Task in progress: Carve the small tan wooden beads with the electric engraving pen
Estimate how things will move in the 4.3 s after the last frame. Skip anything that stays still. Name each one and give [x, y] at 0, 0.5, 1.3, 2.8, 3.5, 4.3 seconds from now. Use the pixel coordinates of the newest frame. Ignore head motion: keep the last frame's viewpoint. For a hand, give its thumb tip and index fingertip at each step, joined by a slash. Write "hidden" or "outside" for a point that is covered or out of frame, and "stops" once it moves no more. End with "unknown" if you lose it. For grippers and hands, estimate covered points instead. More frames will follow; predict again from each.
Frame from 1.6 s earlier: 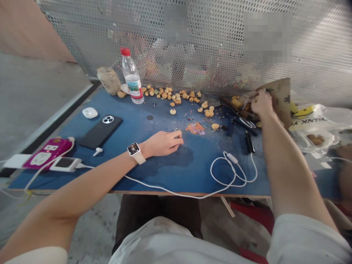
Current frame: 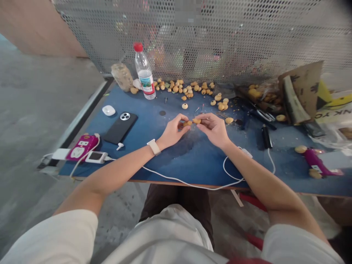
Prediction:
small tan gourd-shaped bead: [197, 121] [196, 123] [193, 127] [194, 129] [196, 129] hidden
left hand: [191, 127]/[188, 123] [185, 124]/[189, 123] [186, 127]/[186, 130] [190, 133]/[188, 128] [188, 136]/[194, 125] [186, 129]/[185, 129]
right hand: [194, 126]/[196, 120] [192, 130]/[195, 122] [190, 131]/[191, 125] [188, 137]/[188, 131] [188, 132]/[187, 129] [258, 104]/[255, 100]

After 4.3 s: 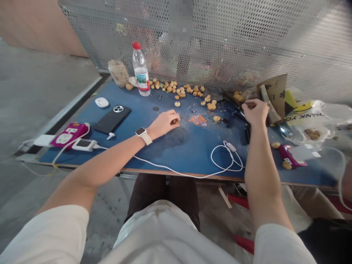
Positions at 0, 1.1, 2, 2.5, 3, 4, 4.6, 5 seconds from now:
dark blue hand cutter: [231, 111] [231, 111] [231, 111] [231, 111] [234, 111] [183, 110] stops
small tan gourd-shaped bead: [175, 121] [172, 119] [172, 119] [173, 119] [173, 119] [171, 104] [173, 106] [174, 107]
left hand: [177, 125]/[176, 125] [172, 122]/[175, 122] [172, 122]/[175, 122] [172, 123]/[175, 122] [172, 123]/[175, 122] [180, 106]/[174, 101] [180, 108]/[177, 104] [180, 110]/[179, 105]
right hand: [240, 107]/[238, 104] [182, 119]/[180, 121] [197, 113]/[197, 113] [228, 115]/[245, 112] [232, 117]/[241, 113] [180, 118]/[179, 106] stops

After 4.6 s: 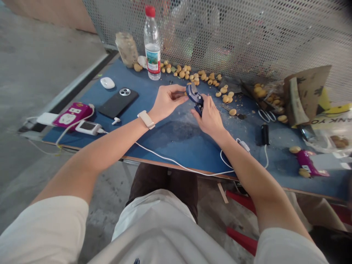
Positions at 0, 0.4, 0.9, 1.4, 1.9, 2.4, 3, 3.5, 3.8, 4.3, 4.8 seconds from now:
dark blue hand cutter: [196, 99] [196, 99] [202, 94] [199, 99] [198, 101] [198, 101] [199, 101] [202, 97] [219, 88] [253, 99] [251, 103]
small tan gourd-shaped bead: [186, 93] [186, 94] [189, 91] [188, 95] [187, 97] [187, 97] [186, 97] [188, 95] [189, 93] [185, 99] [186, 103]
left hand: [194, 96]/[191, 91] [194, 98]/[192, 93] [192, 96]/[186, 90] [192, 92]/[189, 93] [192, 93]/[189, 97] [193, 92]/[192, 93] [195, 90]/[192, 95] [193, 90]/[190, 94] [193, 93]/[188, 91] [186, 104]/[182, 97] [186, 109]/[183, 101]
right hand: [188, 108]/[193, 95] [189, 110]/[193, 97] [196, 104]/[201, 94] [193, 109]/[197, 95] [192, 110]/[195, 97] [191, 111]/[195, 98] [191, 110]/[195, 98] [193, 107]/[198, 97] [208, 96]/[210, 90] [245, 103]/[252, 101] unknown

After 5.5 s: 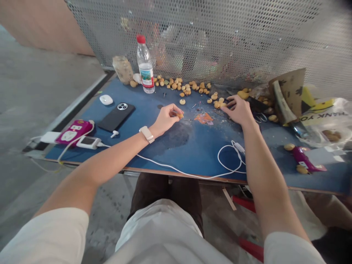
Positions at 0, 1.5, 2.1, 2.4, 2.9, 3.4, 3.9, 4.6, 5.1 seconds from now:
small black sanding disc: hidden [232, 118] [189, 125] [189, 126] [188, 126] [188, 124] [187, 120] [193, 110] [189, 117]
small tan gourd-shaped bead: [180, 115] [185, 122] [186, 127] [185, 127] [185, 127] [185, 124] [185, 124] [181, 113] [182, 119]
left hand: [178, 120]/[178, 114] [184, 127]/[184, 123] [186, 131]/[185, 127] [186, 131]/[184, 126] [186, 131]/[183, 126] [185, 127]/[183, 127] [186, 127]/[183, 126] [185, 111]/[185, 114] [189, 112]/[184, 120]
right hand: [221, 111]/[223, 105] [224, 119]/[228, 117] [184, 127]/[191, 124] [183, 127]/[191, 125] [183, 127]/[191, 125] [183, 123]/[190, 122] [183, 117]/[187, 114] [191, 112]/[190, 108] [182, 119]/[190, 117]

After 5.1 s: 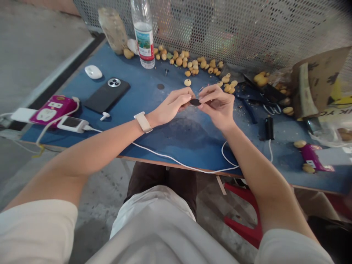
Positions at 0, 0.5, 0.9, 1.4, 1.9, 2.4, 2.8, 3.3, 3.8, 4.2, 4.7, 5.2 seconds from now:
small black sanding disc: [195, 102] [195, 100] [198, 100] [197, 103] [243, 97] [243, 102] stops
small tan gourd-shaped bead: [186, 103] [181, 97] [183, 100] hidden hidden hidden hidden hidden hidden [188, 111] [184, 108] [186, 112]
left hand: [195, 96]/[188, 106] [199, 96]/[186, 105] [201, 97]/[184, 107] [200, 101]/[185, 109] [190, 115]/[192, 110] [188, 118]/[192, 113] [188, 118]/[192, 113] [183, 111]/[192, 104] [185, 111]/[198, 93] [188, 116]/[191, 111] [184, 111]/[185, 108] [183, 114]/[185, 116]
right hand: [186, 103]/[196, 101] [190, 100]/[195, 96] [197, 103]/[196, 103] [198, 106]/[197, 105] [241, 98]/[240, 96] [248, 109]/[250, 106] [250, 106]/[248, 105] [246, 108]/[247, 107] [238, 101]/[236, 101] [232, 96]/[235, 96] [196, 114]/[198, 114] [189, 115]/[188, 116]

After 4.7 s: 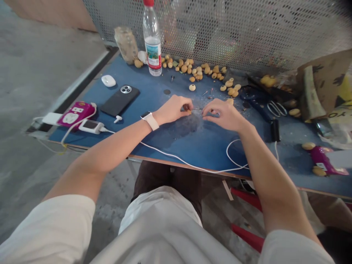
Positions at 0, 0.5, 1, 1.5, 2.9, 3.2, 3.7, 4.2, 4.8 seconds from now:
left hand: [189, 114]/[190, 111] [189, 116]/[190, 118] [190, 116]/[190, 119] [192, 117]/[190, 117] [191, 116]/[194, 117] [192, 116]/[193, 117] unknown
right hand: [200, 116]/[203, 117] [194, 117]/[193, 119] [193, 115]/[192, 118] [191, 115]/[192, 116] [194, 115]/[190, 119] [196, 115]/[192, 118] [197, 114]/[193, 118] [203, 111]/[198, 114] [253, 106]/[250, 105]

